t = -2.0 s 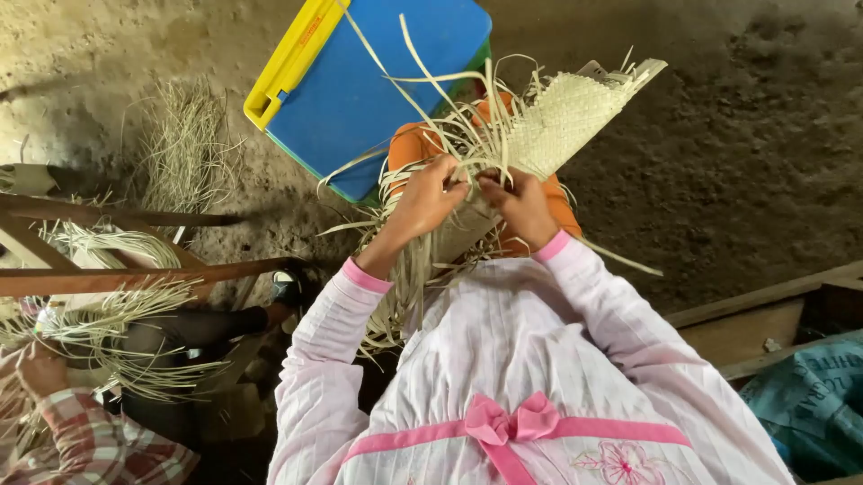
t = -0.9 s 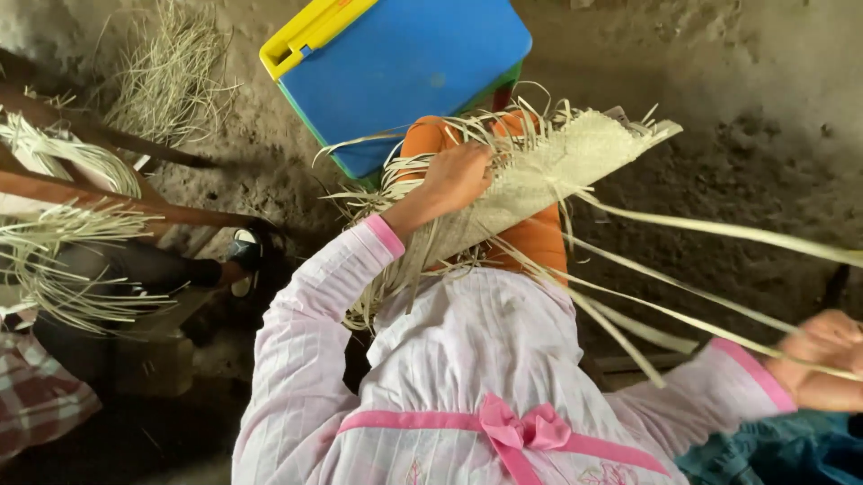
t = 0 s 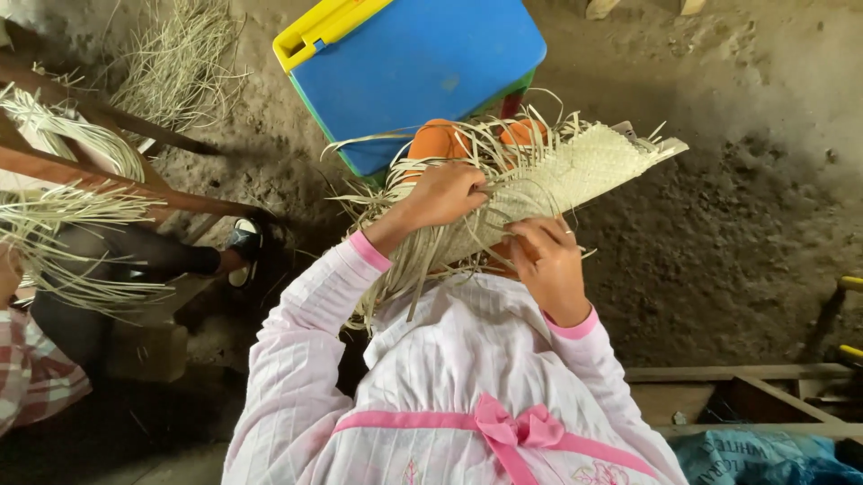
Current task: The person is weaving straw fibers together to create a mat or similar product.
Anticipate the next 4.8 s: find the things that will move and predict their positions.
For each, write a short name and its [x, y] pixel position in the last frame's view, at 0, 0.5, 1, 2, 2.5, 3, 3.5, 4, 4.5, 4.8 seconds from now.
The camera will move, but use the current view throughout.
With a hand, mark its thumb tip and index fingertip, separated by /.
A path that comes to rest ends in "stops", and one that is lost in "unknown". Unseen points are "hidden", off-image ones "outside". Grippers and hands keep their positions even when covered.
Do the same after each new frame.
left hand: [483, 198]/[475, 198] [600, 53]/[580, 74] unknown
right hand: [509, 235]/[508, 227] [494, 243]/[489, 235] [499, 231]/[502, 221] [490, 205]/[490, 199] [493, 199]/[493, 200] [491, 222]/[487, 221] [489, 233]/[486, 225] [486, 226]/[485, 232] [508, 205]/[504, 209] [507, 199]/[510, 199]

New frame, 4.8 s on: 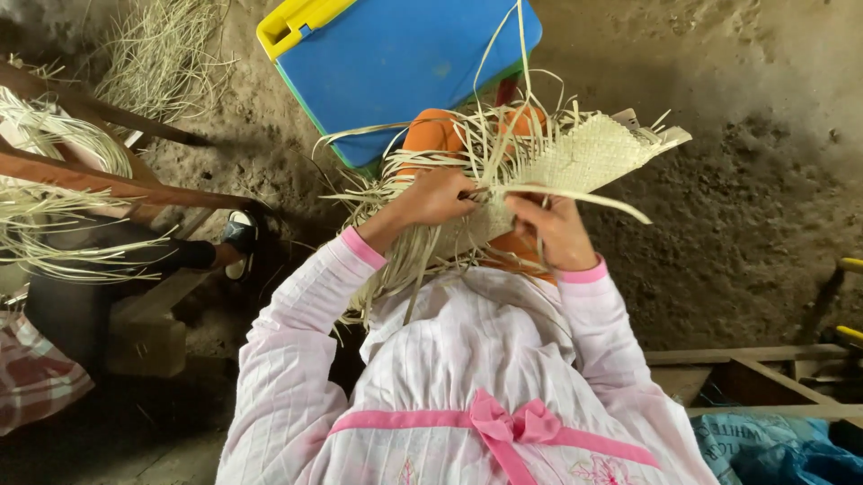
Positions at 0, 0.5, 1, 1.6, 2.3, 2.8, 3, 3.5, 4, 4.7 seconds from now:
right hand: [506, 196]/[509, 196] [493, 200]/[493, 194] [485, 194]/[489, 193] [479, 227]/[483, 218] [482, 217]/[477, 210] [480, 222]/[477, 216] [481, 221]/[475, 220] [494, 195]/[494, 194] [491, 195]/[485, 191] [472, 218]/[478, 215]

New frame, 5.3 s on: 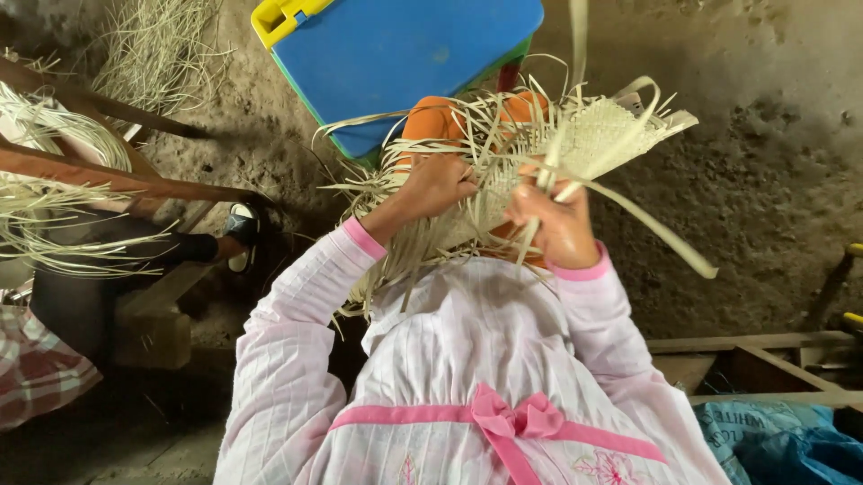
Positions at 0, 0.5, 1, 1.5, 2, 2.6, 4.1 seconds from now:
right hand: [521, 190]/[520, 183] [481, 202]/[478, 201] [474, 199]/[474, 216] [474, 203]/[476, 201] [509, 167]/[514, 168] [483, 184]/[481, 177] [472, 214]/[480, 220]

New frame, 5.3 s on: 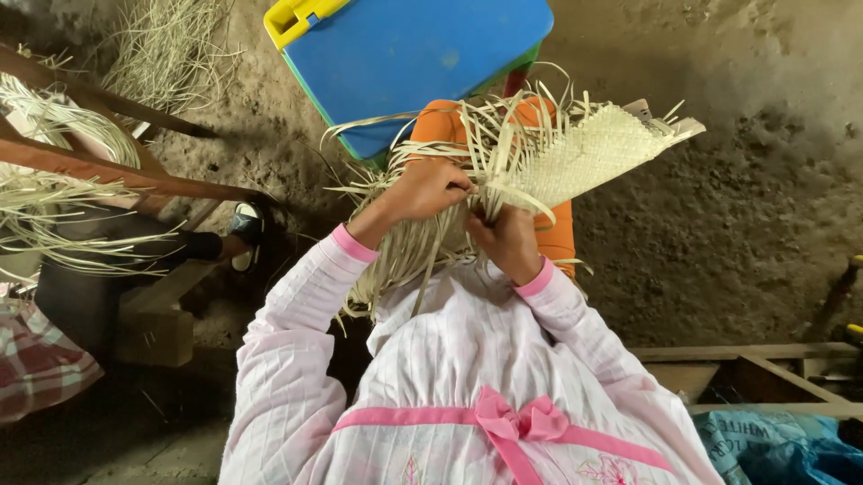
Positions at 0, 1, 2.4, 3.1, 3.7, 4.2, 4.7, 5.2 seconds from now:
left hand: [467, 196]/[471, 196] [460, 203]/[464, 204] [450, 185]/[452, 191] [451, 187]/[454, 192] [457, 197]/[461, 199] [459, 257]/[466, 257] [505, 201]/[531, 116] [501, 76]/[481, 8]
right hand: [466, 216]/[485, 231] [500, 181]/[499, 186] [473, 180]/[479, 178] [480, 179]/[486, 173] [489, 183]/[494, 168] [512, 182]/[507, 173] [521, 240]/[513, 226] [648, 305]/[600, 307]

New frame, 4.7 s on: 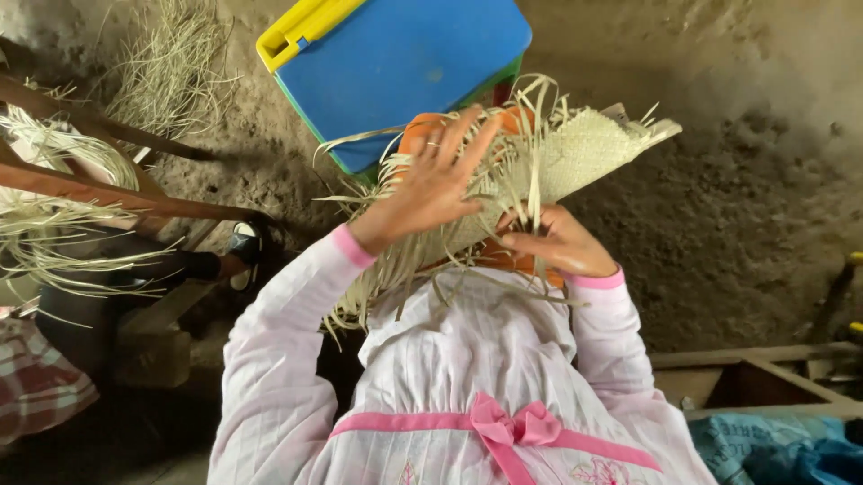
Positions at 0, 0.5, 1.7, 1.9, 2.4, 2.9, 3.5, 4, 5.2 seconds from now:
partly woven straw mat with loose fibers: [504, 191] [492, 192] [487, 192] [481, 197] [481, 208] [487, 194] [493, 183] stops
left hand: [488, 204]/[504, 120] [480, 87]/[458, 25] [443, 38]/outside [436, 145]/[447, 133] [450, 194]/[457, 198] [454, 199]/[449, 208] [463, 205]/[455, 207] [467, 200]/[466, 197] [468, 193]/[466, 185]
right hand: [503, 240]/[495, 228] [625, 297]/[580, 302] [634, 276]/[653, 284] [645, 238]/[665, 233] [456, 224]/[460, 226] [465, 191]/[461, 196] [484, 185]/[488, 185] [475, 258]/[469, 244] [478, 203]/[479, 192]

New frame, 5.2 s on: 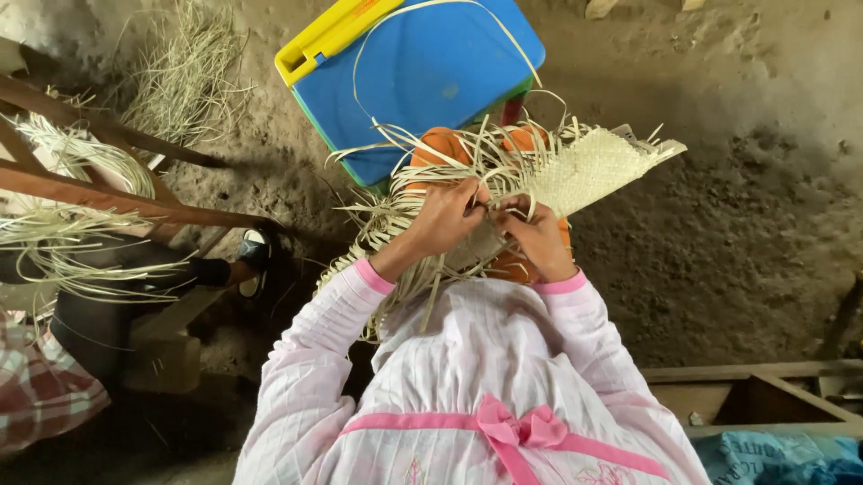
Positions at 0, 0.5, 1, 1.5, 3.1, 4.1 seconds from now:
left hand: [483, 211]/[481, 203] [495, 223]/[488, 219] [492, 220]/[486, 216] [488, 200]/[478, 198] [485, 202]/[486, 188] outside
right hand: [493, 221]/[494, 211] [503, 221]/[510, 213] [523, 255]/[522, 233] [507, 219]/[504, 227] [507, 236]/[506, 222] [847, 358]/[840, 355]

